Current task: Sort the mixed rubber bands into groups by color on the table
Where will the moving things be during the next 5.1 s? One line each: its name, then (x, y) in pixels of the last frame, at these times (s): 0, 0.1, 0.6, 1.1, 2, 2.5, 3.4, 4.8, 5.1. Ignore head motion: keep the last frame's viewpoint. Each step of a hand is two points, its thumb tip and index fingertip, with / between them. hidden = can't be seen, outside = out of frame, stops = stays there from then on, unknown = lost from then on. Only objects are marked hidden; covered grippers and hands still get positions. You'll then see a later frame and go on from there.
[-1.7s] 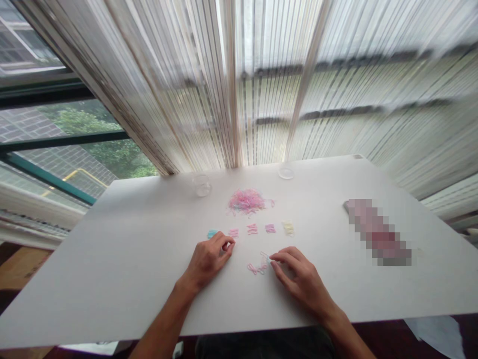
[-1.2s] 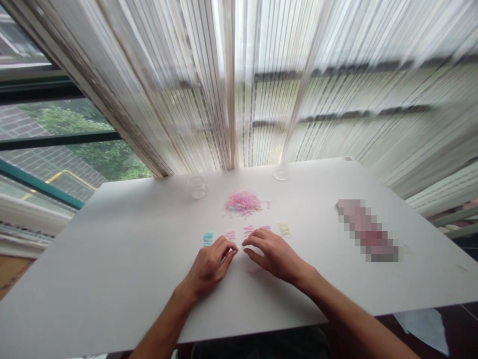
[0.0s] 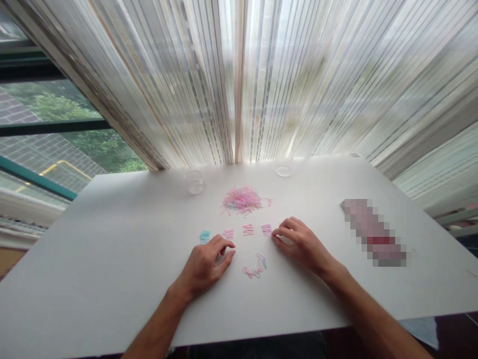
purple band: hidden hidden hidden hidden hidden hidden hidden (248, 256) (259, 245)
left hand: (230, 252)/(234, 249) (230, 251)/(233, 249) (230, 251)/(233, 250) (230, 250)/(233, 250) (236, 256)/(239, 255) (236, 255)/(239, 255) (243, 259)/(247, 254) (239, 261)/(245, 256) (243, 262)/(245, 251)
right hand: (276, 236)/(272, 239) (276, 236)/(272, 239) (277, 237)/(273, 237) (275, 237)/(271, 241) (274, 236)/(271, 241) (276, 238)/(274, 241) (260, 250)/(258, 256) (256, 258)/(250, 253) (266, 246)/(260, 247)

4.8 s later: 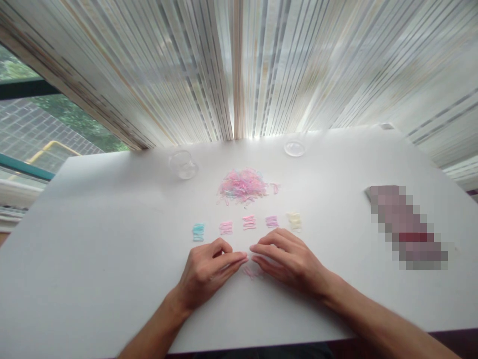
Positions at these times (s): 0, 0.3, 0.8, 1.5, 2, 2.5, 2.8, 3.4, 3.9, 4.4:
purple band: (249, 254) (263, 241) (273, 224) hidden hidden hidden hidden hidden hidden hidden
light pink band: hidden hidden hidden hidden hidden hidden (254, 274) (254, 272) (218, 240) (222, 235)
left hand: (238, 259)/(246, 255) (243, 260)/(246, 248) (244, 274)/(249, 268) (243, 267)/(245, 266) (249, 267)/(252, 267) (248, 273)/(252, 269) (249, 274)/(252, 271) (249, 275)/(253, 271) (214, 242)/(218, 240) (218, 239)/(221, 236)
right hand: (259, 257)/(251, 252) (271, 243)/(264, 245) (279, 224)/(273, 224) (270, 262)/(264, 260) (262, 274)/(256, 259) (264, 274)/(260, 270) (264, 276)/(258, 274) (267, 273)/(260, 272) stops

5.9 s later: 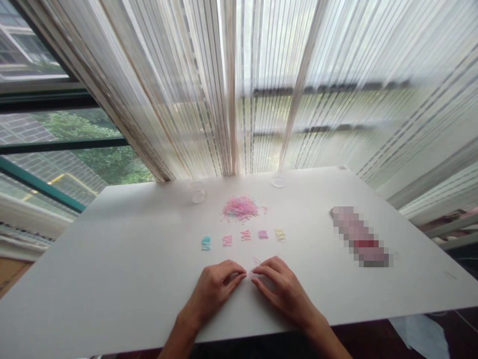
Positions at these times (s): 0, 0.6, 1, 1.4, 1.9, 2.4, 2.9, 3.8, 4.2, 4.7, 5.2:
bright pink band: (249, 274) (252, 272) (245, 239) (245, 239) (246, 239) hidden hidden hidden hidden hidden hidden
blue band: hidden hidden hidden hidden hidden hidden hidden (254, 271) (252, 272) (203, 250) (204, 247)
left hand: (243, 276)/(246, 278) (247, 275)/(251, 275) (240, 242)/(244, 242) (240, 241)/(242, 240) (249, 274)/(253, 266) (249, 271)/(253, 269) (247, 270)/(253, 269) (250, 272)/(253, 271) (246, 274)/(252, 273) (198, 253)/(199, 251) (202, 249)/(202, 247)
right hand: (256, 279)/(252, 275) (260, 273)/(254, 274) (265, 268)/(259, 266) (265, 268)/(259, 267) (266, 266)/(260, 263) (258, 277)/(254, 272) (260, 273)/(255, 264) (260, 273)/(256, 272) stops

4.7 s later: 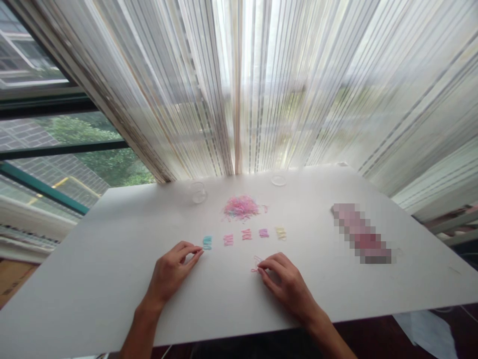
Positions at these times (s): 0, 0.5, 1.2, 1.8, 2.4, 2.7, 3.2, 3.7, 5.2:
bright pink band: (254, 270) (254, 270) (254, 270) (254, 270) (253, 269) (249, 263) (247, 237) stops
left hand: (199, 253)/(201, 251) (203, 249)/(203, 247) (252, 274)/(254, 271) (250, 273)/(252, 275) (248, 273)/(251, 272) (245, 265)/(247, 264) (242, 239)/(244, 236) (240, 238)/(242, 235) (250, 269)/(252, 266)

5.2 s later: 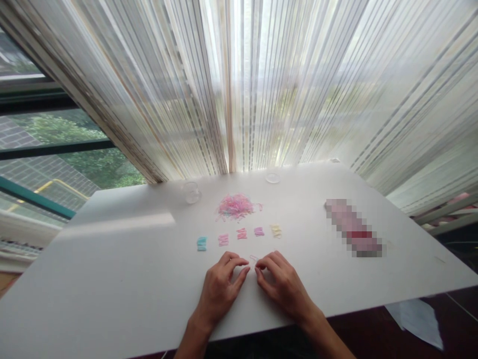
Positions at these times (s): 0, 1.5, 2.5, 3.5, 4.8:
left hand: (246, 268)/(248, 265) (223, 251)/(224, 250) (255, 239)/(258, 237) (255, 239)/(257, 238) (221, 251)/(223, 251)
right hand: (260, 268)/(257, 272) (268, 259)/(262, 258) (272, 256)/(267, 255) (271, 255)/(266, 250) (274, 257)/(270, 256)

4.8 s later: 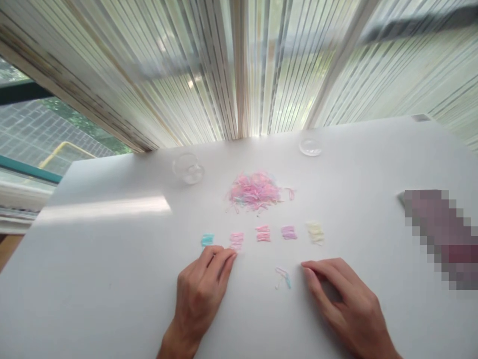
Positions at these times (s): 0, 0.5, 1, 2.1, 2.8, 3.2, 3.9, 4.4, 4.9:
pale lilac band: (237, 251) (245, 251) (290, 238) stops
light pink band: (281, 271) (281, 271) (281, 271) (281, 271) (282, 271) (287, 275) (231, 245) stops
left hand: (231, 257)/(234, 253) (238, 255)/(241, 253) (285, 237)/(284, 240) (268, 274)/(274, 263) (271, 267)/(274, 266) (278, 275)/(281, 270) (226, 251)/(231, 245) stops
right hand: (310, 273)/(303, 269) (312, 274)/(305, 269) (319, 273)/(311, 269) (291, 285)/(290, 278) (299, 281)/(292, 275) (300, 278)/(292, 277) stops

